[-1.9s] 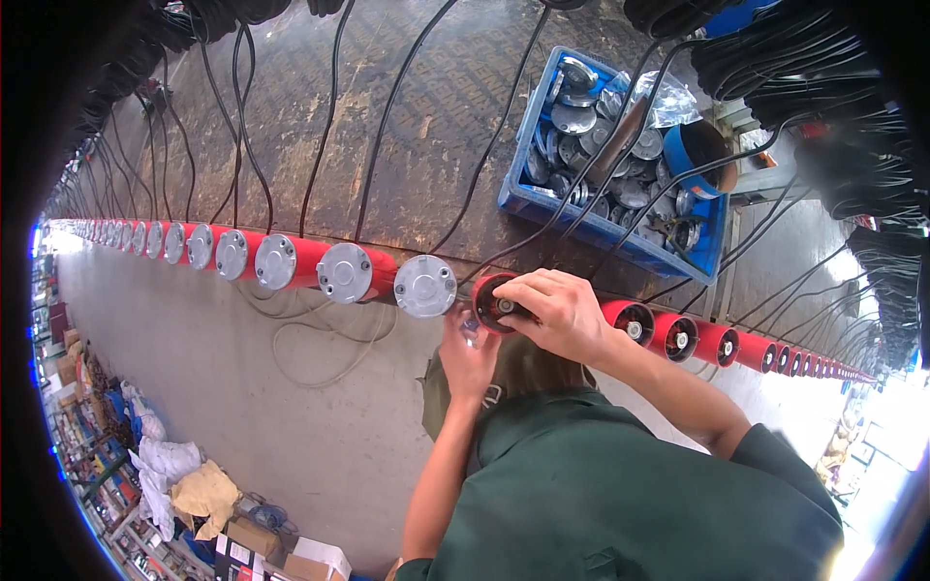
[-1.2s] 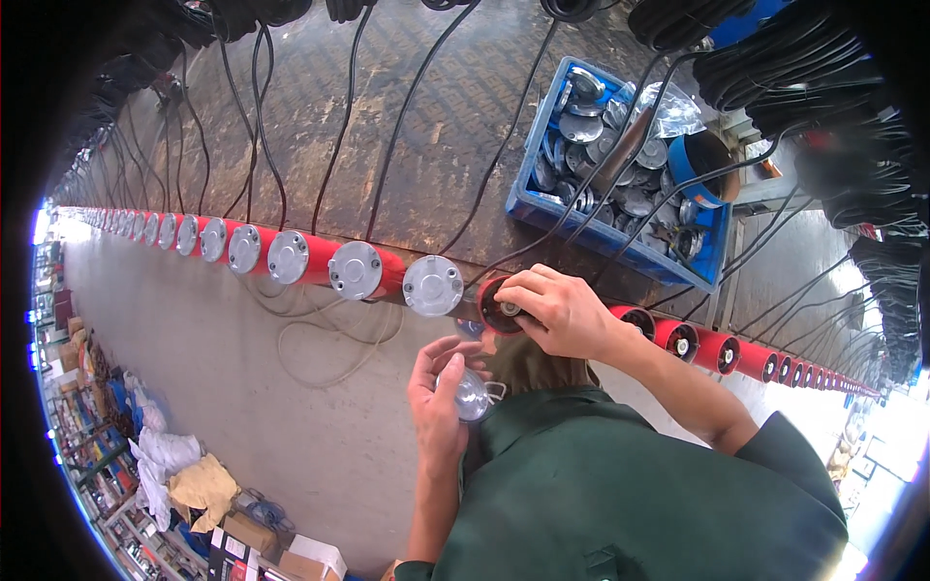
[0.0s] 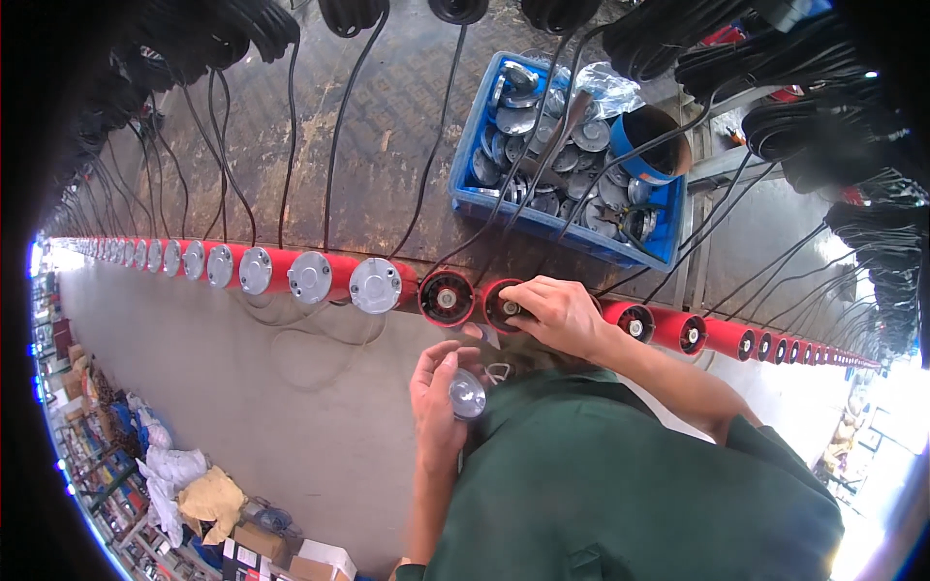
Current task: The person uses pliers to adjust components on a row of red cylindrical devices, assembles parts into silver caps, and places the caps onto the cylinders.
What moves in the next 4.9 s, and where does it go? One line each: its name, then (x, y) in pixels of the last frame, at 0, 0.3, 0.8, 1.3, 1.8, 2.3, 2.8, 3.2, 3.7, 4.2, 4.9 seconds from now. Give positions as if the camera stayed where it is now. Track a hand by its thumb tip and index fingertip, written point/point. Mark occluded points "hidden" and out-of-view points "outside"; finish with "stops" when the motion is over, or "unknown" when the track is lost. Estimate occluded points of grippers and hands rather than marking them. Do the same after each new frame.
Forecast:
round silver metal cap: (464, 394) (474, 402) (483, 397) (480, 393) (521, 330) (509, 310) (513, 312) (511, 312) (510, 311) (511, 310) (521, 312)
left hand: (450, 354)/(455, 343) (457, 362)/(460, 351) (466, 361)/(470, 348) (442, 361)/(469, 349) (513, 357)/(476, 325) (522, 341)/(484, 280) (525, 336)/(489, 284) (520, 339)/(490, 285) (520, 338)/(491, 284) (518, 336)/(496, 287) (525, 320)/(499, 299)
right hand: (512, 323)/(507, 297) (512, 323)/(505, 298) (511, 324)/(502, 297) (524, 384)/(515, 342) (546, 336)/(545, 312) (529, 311)/(530, 293) (545, 315)/(539, 290) (542, 316)/(535, 292) (538, 315)/(533, 292) (542, 312)/(533, 293) (499, 266)/(499, 265)

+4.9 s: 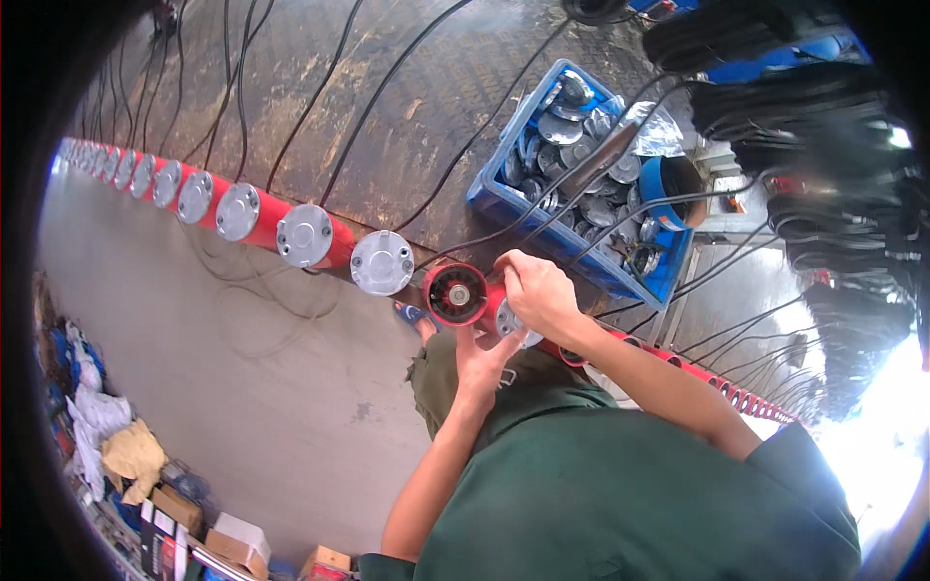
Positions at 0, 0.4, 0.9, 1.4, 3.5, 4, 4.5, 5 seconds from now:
round silver metal cap: (516, 322) (521, 327) (513, 317) (520, 314) (536, 310) stops
dark-handled pliers: (642, 261) (642, 261) (642, 261) (634, 251) (603, 323) (605, 286) (599, 331) (597, 322)
left hand: (522, 331)/(492, 303) (533, 337)/(495, 301) (506, 325)/(476, 291) (544, 334)/(485, 292) (570, 314)/(523, 278) stops
right hand: (505, 271)/(502, 269) (520, 280)/(503, 272) (562, 255)/(560, 246) (639, 268)/(649, 247) (647, 361)/(632, 334) (654, 347)/(638, 321) (625, 367)/(616, 355) (633, 365)/(629, 336)

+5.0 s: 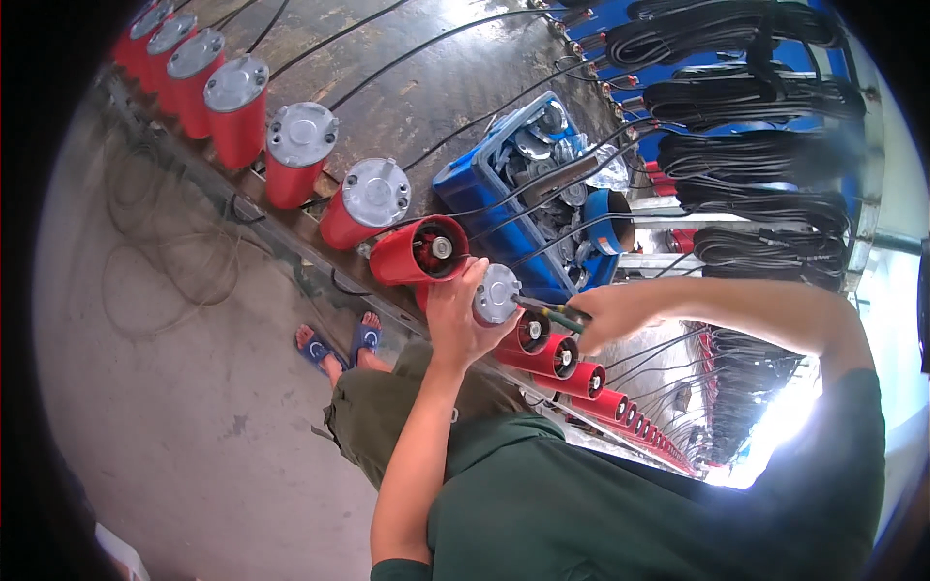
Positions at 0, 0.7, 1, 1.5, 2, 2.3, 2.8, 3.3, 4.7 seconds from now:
round silver metal cap: hidden hidden hidden hidden hidden hidden (560, 269) (620, 284) (381, 253)
dark-handled pliers: (552, 312) (523, 267) (527, 275) (580, 298) (570, 274) stops
left hand: (514, 308)/(487, 262) (517, 308)/(490, 260) (516, 308)/(490, 261) (506, 313)/(471, 258) (503, 161)/(506, 155) (484, 146)/(486, 139) (550, 274)/(567, 248) (628, 278)/(617, 245) (364, 254)/(354, 190)
right hand: (589, 352)/(579, 330) (566, 259)/(534, 244) (576, 342)/(560, 326) (595, 345)/(584, 308) (609, 244)/(620, 228) (579, 220)/(577, 220) (609, 219)/(614, 221) (640, 275)/(641, 263) (606, 234)/(602, 227)

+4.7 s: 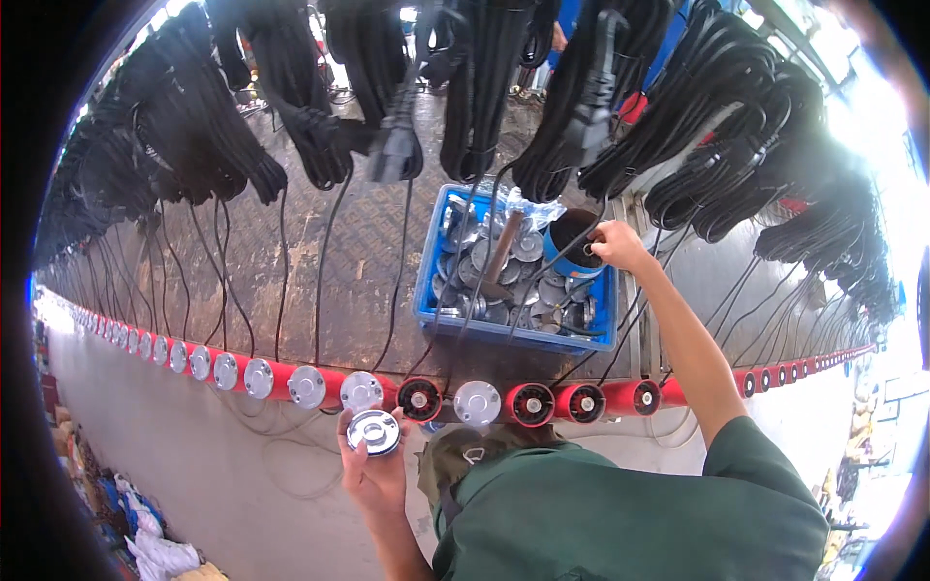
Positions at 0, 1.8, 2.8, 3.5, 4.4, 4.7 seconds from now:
round silver metal cap: (373, 433) (382, 461) (405, 456) (403, 459) (419, 437) (420, 444)
left hand: (358, 445)/(344, 407) (369, 464)/(358, 439) (396, 451)/(388, 434) (392, 452)/(385, 435) (433, 424)/(417, 419) (425, 432)/(412, 426)
right hand: (594, 245)/(591, 238) (434, 412)/(419, 392) (438, 408)/(425, 394) (438, 411)/(418, 388) (442, 407)/(434, 400) (437, 406)/(422, 392)

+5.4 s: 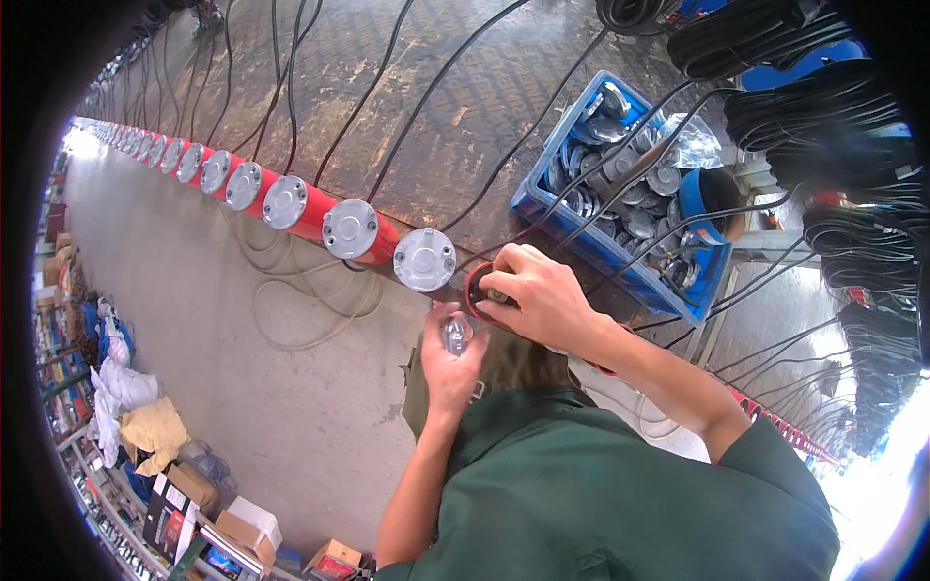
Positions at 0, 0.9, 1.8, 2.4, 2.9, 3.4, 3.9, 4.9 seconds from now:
round silver metal cap: (456, 333) hidden hidden (444, 364) (443, 362) (454, 371) stops
left hand: (483, 329)/(457, 304) (508, 295)/(468, 273) (514, 303)/(472, 283) (469, 353)/(447, 343) (463, 346)/(453, 343) (450, 344)/(445, 339) (443, 347)/(442, 342) (428, 347)/(438, 334)
right hand: (488, 308)/(489, 290) (517, 347)/(518, 336) (540, 284)/(536, 277) (518, 296)/(514, 286) (508, 312)/(500, 291) (505, 313)/(497, 285) (501, 316)/(494, 284) (510, 315)/(505, 301)

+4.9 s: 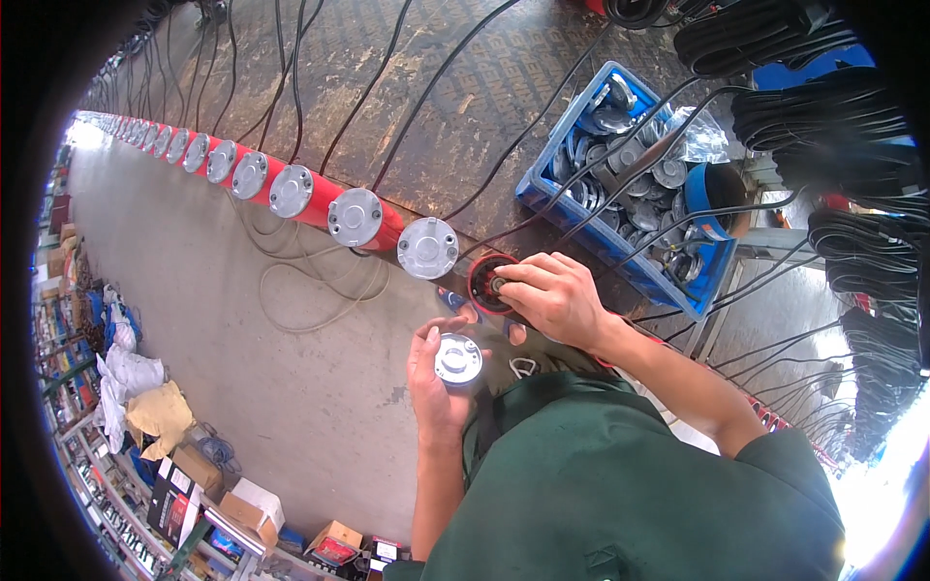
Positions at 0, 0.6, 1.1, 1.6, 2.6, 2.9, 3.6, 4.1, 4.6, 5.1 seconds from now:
round silver metal cap: (456, 359) (454, 361) (459, 361) (496, 301) (503, 288) (502, 288) (501, 286) (504, 290) (529, 301) (480, 297)
left hand: (431, 333)/(440, 320) (428, 335)/(437, 323) (421, 340)/(441, 321) (473, 330)/(475, 313) (525, 313)/(472, 264) (522, 310)/(476, 266) (517, 309)/(498, 278) (514, 300)/(469, 280) (548, 312)/(485, 270) (493, 295)/(464, 264)
right hand: (511, 303)/(506, 289) (509, 300)/(503, 275) (505, 349)/(500, 311) (527, 315)/(523, 280) (535, 283)/(523, 264) (534, 285)/(521, 266) (531, 278)/(522, 262) (474, 246)/(474, 237) (492, 262)/(493, 261) (461, 248)/(466, 240)

